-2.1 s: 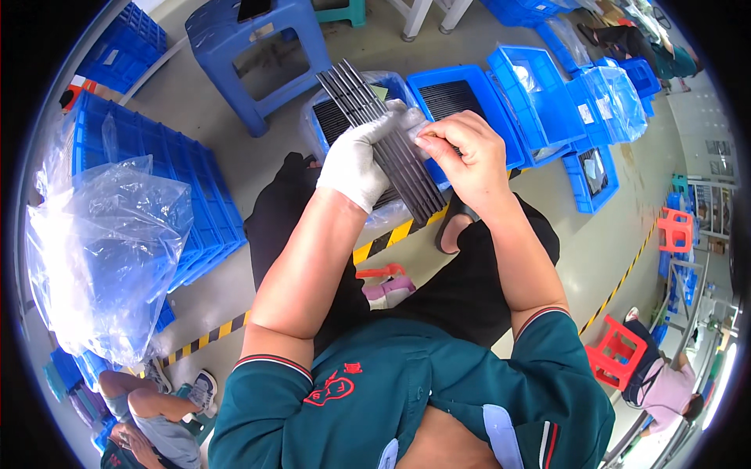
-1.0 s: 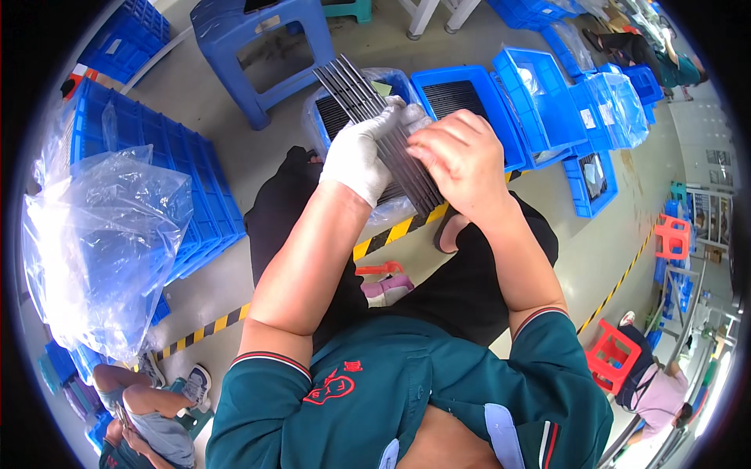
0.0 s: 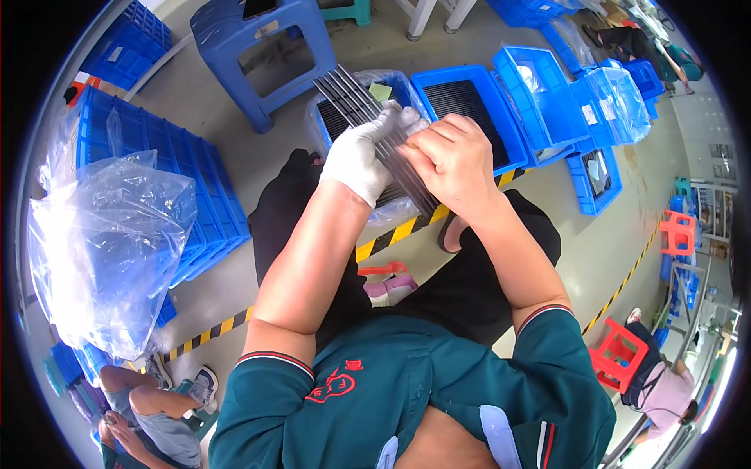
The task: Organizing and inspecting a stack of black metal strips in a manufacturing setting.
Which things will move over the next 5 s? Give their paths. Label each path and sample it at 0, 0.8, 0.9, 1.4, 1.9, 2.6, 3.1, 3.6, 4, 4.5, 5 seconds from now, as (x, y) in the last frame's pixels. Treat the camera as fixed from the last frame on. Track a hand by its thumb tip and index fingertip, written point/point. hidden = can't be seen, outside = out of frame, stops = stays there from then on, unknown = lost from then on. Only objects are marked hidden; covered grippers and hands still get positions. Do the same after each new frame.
bundle of black metal strips: (378, 140) (384, 136) (383, 135) (349, 122) (355, 122) (367, 128) (373, 132) (373, 134) (373, 136) (378, 132) (385, 136)
small metal pick tool with yellow handle: (402, 144) (428, 130) (434, 133) (420, 178) (420, 192) (422, 142) (414, 133) (404, 149) (398, 150) (405, 135) (404, 133)
left hand: (387, 107)/(396, 107) (385, 98)/(397, 99) (377, 95)/(392, 95) (341, 86)/(357, 81) (353, 89)/(370, 84) (364, 96)/(381, 90) (376, 101)/(389, 92) (379, 103)/(392, 95) (379, 106)/(392, 99) (390, 104)/(397, 99) (391, 100)/(402, 102)
right hand: (407, 151)/(418, 149) (434, 129)/(438, 122) (435, 131)/(436, 124) (424, 173)/(420, 170) (420, 188)/(419, 182) (426, 147)/(425, 137) (416, 139)/(418, 130) (407, 152)/(412, 144) (401, 153)/(409, 150) (406, 139)/(420, 138) (410, 136)/(421, 137)

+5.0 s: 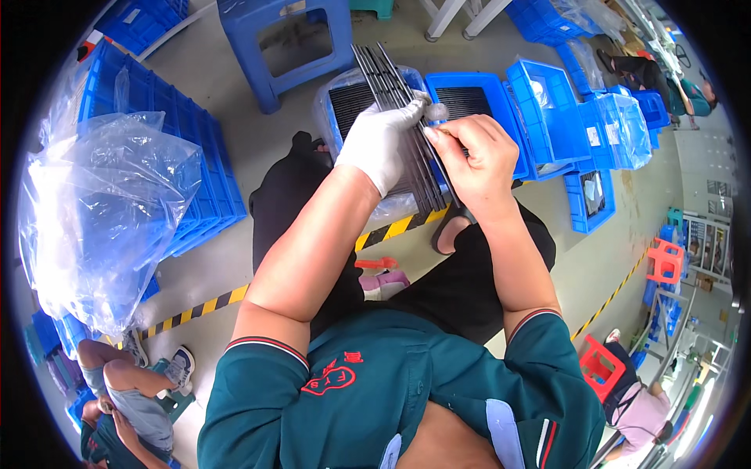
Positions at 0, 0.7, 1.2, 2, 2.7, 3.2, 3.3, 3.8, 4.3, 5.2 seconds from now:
bundle of black metal strips: (405, 129) (399, 124) (398, 123) (394, 123) (393, 121) (391, 122) (391, 122) (389, 122) (383, 120) (446, 155)
small metal pick tool with yellow handle: (427, 129) (449, 120) (429, 123) (420, 130) (413, 139) (416, 130) (414, 132) (426, 133) (471, 177) (525, 240)
left hand: (416, 94)/(426, 98) (407, 93)/(417, 93) (405, 91)/(418, 88) (401, 90)/(418, 85) (408, 89)/(419, 88) (401, 90)/(415, 86) (404, 90)/(414, 86) (403, 91)/(412, 89) (402, 93)/(410, 94) (457, 155)/(457, 157)
right hand: (432, 133)/(443, 135) (450, 120)/(455, 116) (425, 131)/(432, 122) (420, 135)/(427, 128) (418, 140)/(425, 136) (420, 132)/(426, 127) (420, 133)/(426, 128) (419, 136)/(428, 131) (406, 150)/(407, 142) (517, 244)/(530, 235)

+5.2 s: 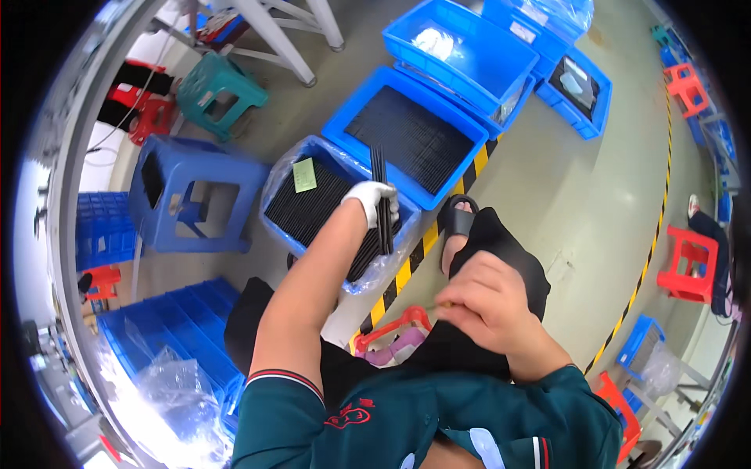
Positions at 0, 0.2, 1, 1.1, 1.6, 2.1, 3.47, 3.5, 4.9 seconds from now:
bundle of black metal strips: (381, 199) (391, 158) (416, 141) (414, 141) (405, 146) hidden hidden hidden hidden
small metal pick tool with yellow handle: (444, 305) (467, 311) (500, 266) (500, 267) (502, 270) (498, 293) (440, 291) (439, 291) (432, 297)
left hand: (392, 189)/(393, 191) (404, 154)/(403, 153) (420, 135)/(416, 129) (423, 135)/(416, 130) (412, 149)/(404, 141) (399, 200)/(393, 189) (299, 203)/(291, 195) stops
right hand: (439, 312)/(445, 299) (463, 323)/(472, 297) (502, 283)/(513, 255) (501, 284)/(514, 256) (501, 287)/(513, 260) (486, 309)/(499, 290) (431, 305)/(443, 283) (430, 305)/(442, 284) (423, 313)/(433, 288)

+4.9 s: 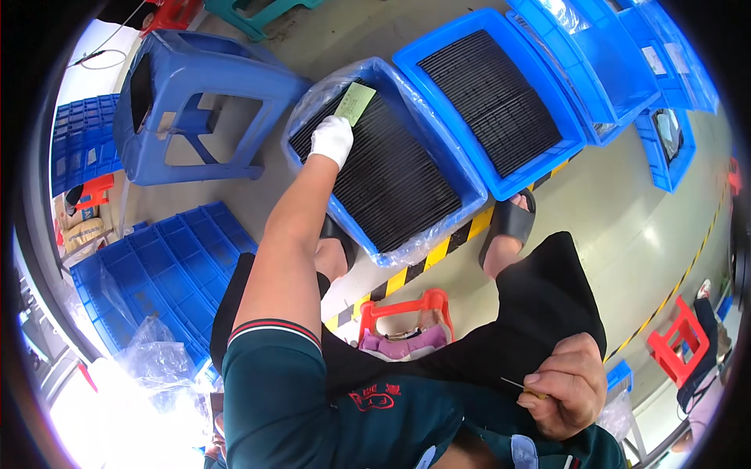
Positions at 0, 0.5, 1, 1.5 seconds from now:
left hand: (339, 128)/(335, 125) (336, 131)/(335, 125) (319, 149)/(315, 134) (320, 147)/(320, 134)

